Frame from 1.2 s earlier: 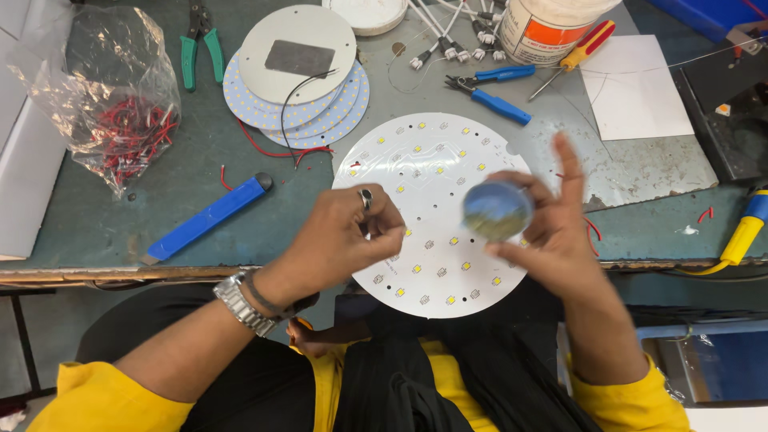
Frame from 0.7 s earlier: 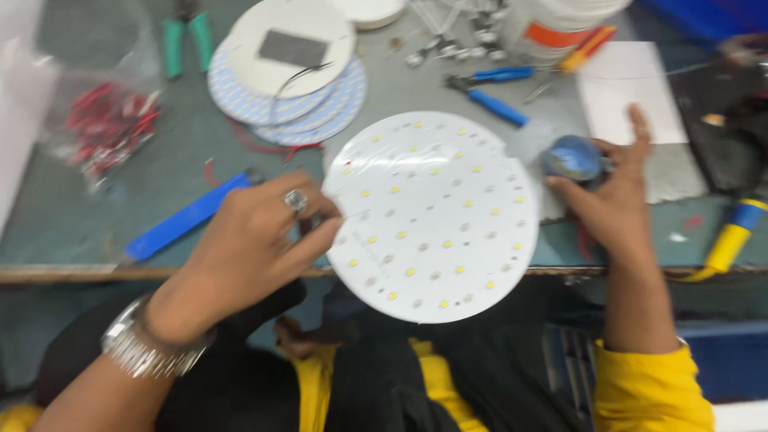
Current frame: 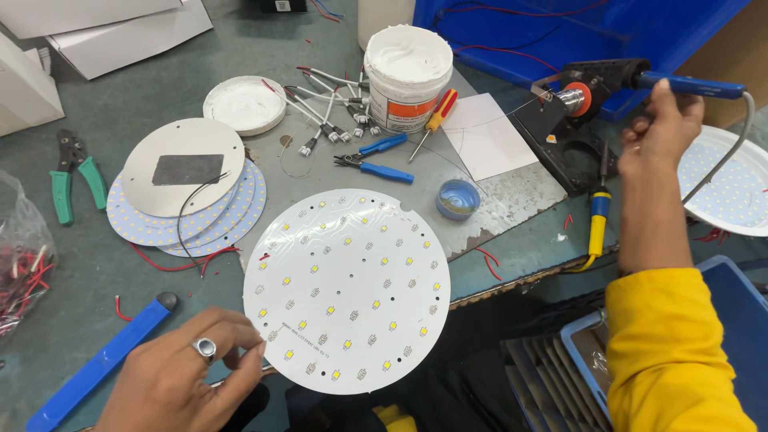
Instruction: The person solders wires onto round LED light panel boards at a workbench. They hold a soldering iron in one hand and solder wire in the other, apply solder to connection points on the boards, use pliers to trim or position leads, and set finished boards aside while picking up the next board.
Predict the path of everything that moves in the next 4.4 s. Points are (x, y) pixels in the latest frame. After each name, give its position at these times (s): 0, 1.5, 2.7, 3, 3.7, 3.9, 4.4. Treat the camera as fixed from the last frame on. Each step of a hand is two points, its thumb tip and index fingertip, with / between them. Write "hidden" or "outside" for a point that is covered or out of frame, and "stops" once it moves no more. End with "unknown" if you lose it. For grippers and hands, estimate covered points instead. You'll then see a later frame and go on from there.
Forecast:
blue-handled soldering iron: (654, 82) (579, 204) (488, 242) (485, 248) (507, 243) (490, 246) (435, 251)
large white round LED board: (347, 289) (347, 289) (347, 289) (345, 282) (343, 276) stops
left hand: (262, 356)/(248, 350) (258, 356)/(249, 346) (277, 330)/(264, 330) (298, 340)/(289, 339) (282, 296)/(276, 288) (304, 295)/(296, 292) (309, 292)/(302, 288)
right hand: (661, 85)/(682, 80) (617, 229)/(593, 253) (497, 233)/(493, 239) (492, 240)/(487, 242) (513, 239)/(504, 236) (499, 239)/(493, 238) (417, 245)/(423, 246)

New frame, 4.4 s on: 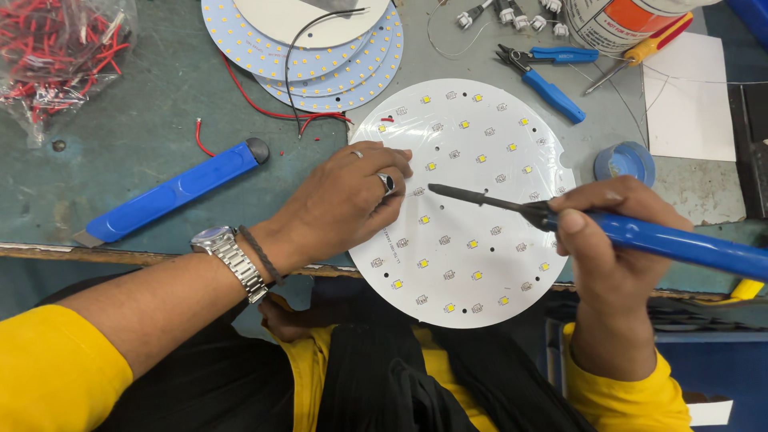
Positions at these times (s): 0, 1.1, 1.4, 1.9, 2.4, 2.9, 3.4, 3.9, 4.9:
blue-handled soldering iron: (588, 224) (539, 218) (619, 229) (580, 221) (566, 223) (562, 220) (559, 232) (570, 224) (535, 248)
left hand: (397, 201)/(392, 194) (314, 171)/(315, 160) (374, 204)/(375, 192) (399, 196)/(394, 187) (402, 200)/(398, 192) (402, 200)/(398, 188) (403, 201)/(403, 188) (400, 202)/(397, 193) (393, 207)/(386, 201)
right hand: (571, 208)/(567, 210) (525, 224)/(522, 217) (595, 214)/(590, 208) (567, 205)/(568, 200) (540, 211)/(547, 202) (530, 209)/(538, 206) (522, 222)/(527, 216) (533, 215)/(540, 205) (499, 241)/(506, 235)

